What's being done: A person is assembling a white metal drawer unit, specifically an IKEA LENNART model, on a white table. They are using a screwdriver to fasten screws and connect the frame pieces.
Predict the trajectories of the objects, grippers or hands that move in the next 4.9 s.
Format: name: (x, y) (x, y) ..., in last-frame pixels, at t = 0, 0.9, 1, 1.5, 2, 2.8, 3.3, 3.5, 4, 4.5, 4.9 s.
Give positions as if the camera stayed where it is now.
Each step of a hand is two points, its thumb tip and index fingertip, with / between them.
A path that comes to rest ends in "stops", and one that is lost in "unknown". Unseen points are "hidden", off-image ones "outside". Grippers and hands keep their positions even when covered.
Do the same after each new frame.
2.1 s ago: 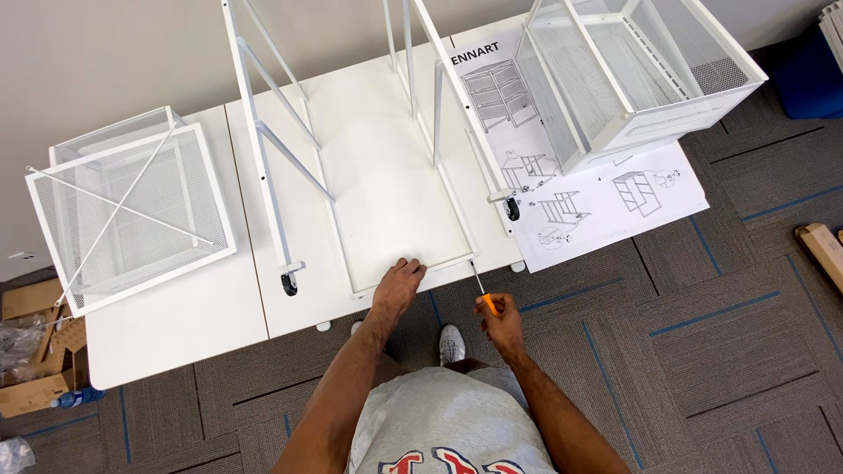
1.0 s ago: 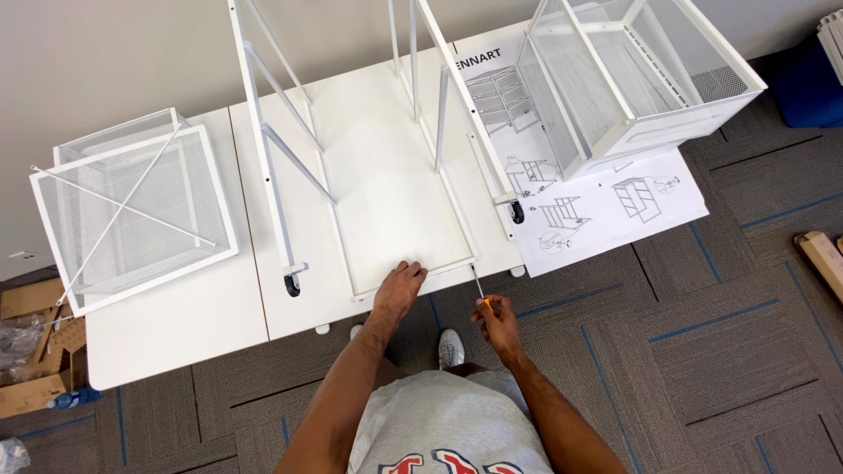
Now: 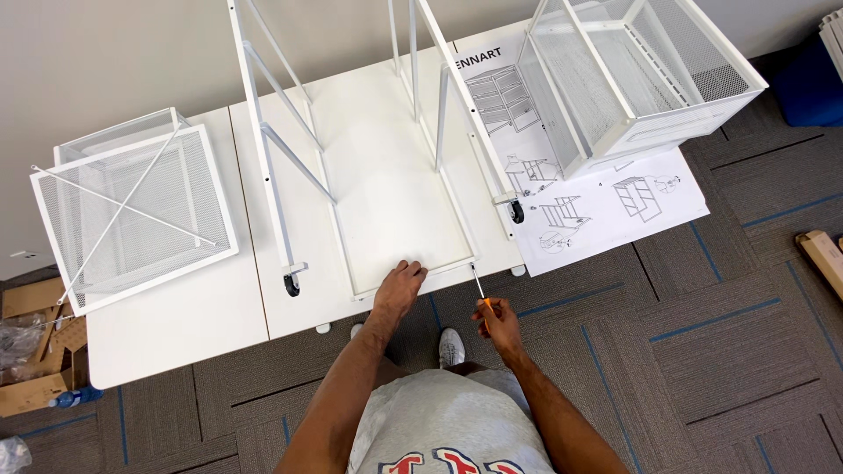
orange-handled screwdriver: (486, 303) (485, 302) (484, 302) (482, 304) (484, 306) (488, 303) (509, 279) (527, 263) (551, 217) (557, 212) (544, 232)
right hand: (479, 300)/(482, 303) (477, 300)/(484, 302) (478, 301)/(484, 302) (484, 300)/(483, 302) (487, 304)/(485, 304) (492, 296)/(489, 298) (513, 273)/(509, 273) (529, 253)/(527, 254) (550, 220)/(553, 217) (556, 216)/(558, 213) (554, 225)/(529, 233)

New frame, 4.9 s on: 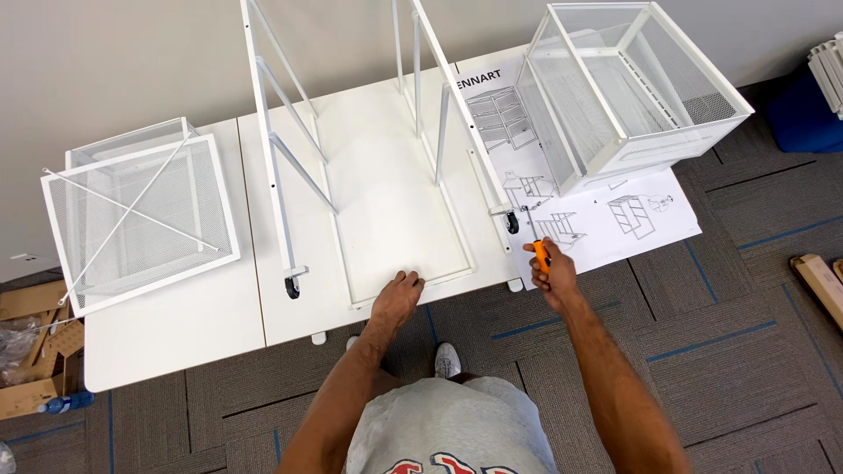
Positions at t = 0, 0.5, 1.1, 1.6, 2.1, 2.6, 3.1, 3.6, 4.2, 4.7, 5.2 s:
orange-handled screwdriver: (539, 248) (487, 297) (399, 347) (373, 345) (371, 347) (365, 349) (363, 349) (363, 352) (365, 352) stops
left hand: (412, 299)/(420, 282) (361, 283)/(364, 262) (342, 307)/(353, 299) (349, 311)/(355, 305) (354, 309)/(354, 309) (355, 310)/(352, 311) stops
right hand: (549, 241)/(525, 248) (494, 286)/(476, 302) (400, 341)/(393, 353) (370, 343)/(369, 350) (365, 346)/(368, 348) (360, 347)/(370, 345) (358, 348)/(364, 348) (359, 352)/(362, 357) (359, 352)/(357, 357) (368, 348)/(365, 348) (367, 353)/(370, 358)

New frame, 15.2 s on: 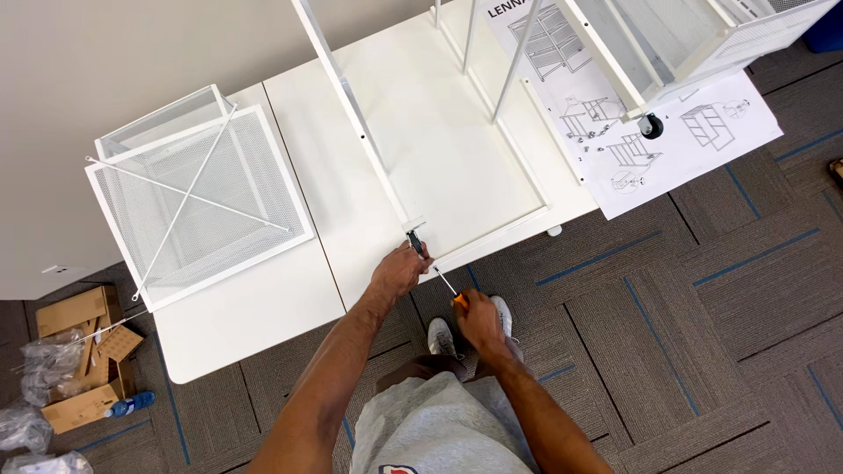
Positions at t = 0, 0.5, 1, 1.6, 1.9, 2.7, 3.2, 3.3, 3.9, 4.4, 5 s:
left hand: (428, 270)/(430, 268) (432, 271)/(432, 268) (430, 271)/(432, 267) (425, 270)/(426, 270) (430, 269)/(435, 263) (409, 246)/(424, 219) (421, 245)/(430, 239) (420, 246)/(425, 242) (420, 248)/(423, 249) (413, 245)/(427, 242) (414, 245)/(426, 241)
right hand: (456, 302)/(462, 294) (452, 300)/(446, 300) (455, 304)/(461, 293) (454, 303)/(463, 297) (452, 299)/(445, 313) (450, 306)/(450, 308) (452, 303)/(451, 312) (452, 302)/(453, 314) (452, 302)/(455, 301) (457, 305)/(460, 292) (447, 302)/(456, 300)

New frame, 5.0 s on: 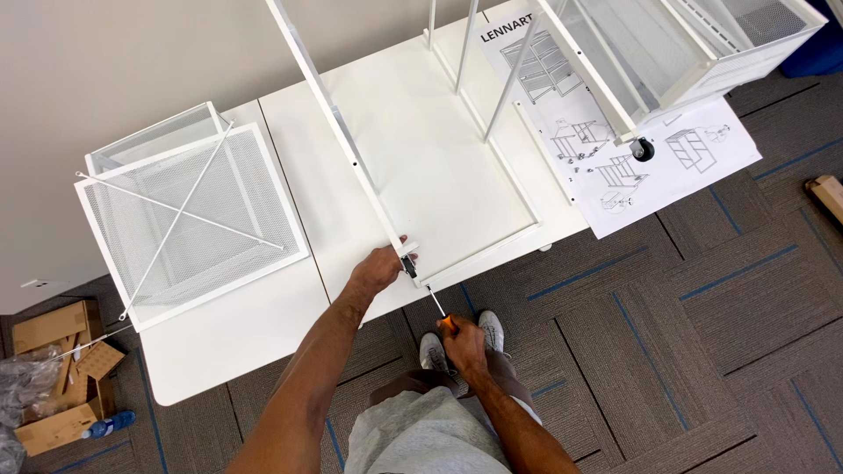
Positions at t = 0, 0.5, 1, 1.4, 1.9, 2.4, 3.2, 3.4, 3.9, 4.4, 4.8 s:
orange-handled screwdriver: (447, 321) (445, 322) (453, 319) (454, 319) (455, 317) (468, 316) (530, 386) (573, 429) outside (510, 438) (473, 363)
left hand: (405, 262)/(417, 259) (401, 261)/(419, 250) (404, 263)/(415, 248) (405, 266)/(419, 260) (408, 263)/(417, 241) (410, 266)/(418, 258) (428, 425)/(389, 395) outside outside (424, 449)/(411, 425) (394, 322)/(395, 315)
right hand: (438, 320)/(446, 318) (443, 319)/(433, 323) (442, 322)/(449, 318) (448, 317)/(444, 325) (449, 320)/(457, 315) (465, 321)/(467, 315) (520, 390)/(525, 401) (570, 427)/(572, 442) outside (510, 431)/(495, 435) (474, 355)/(459, 367)

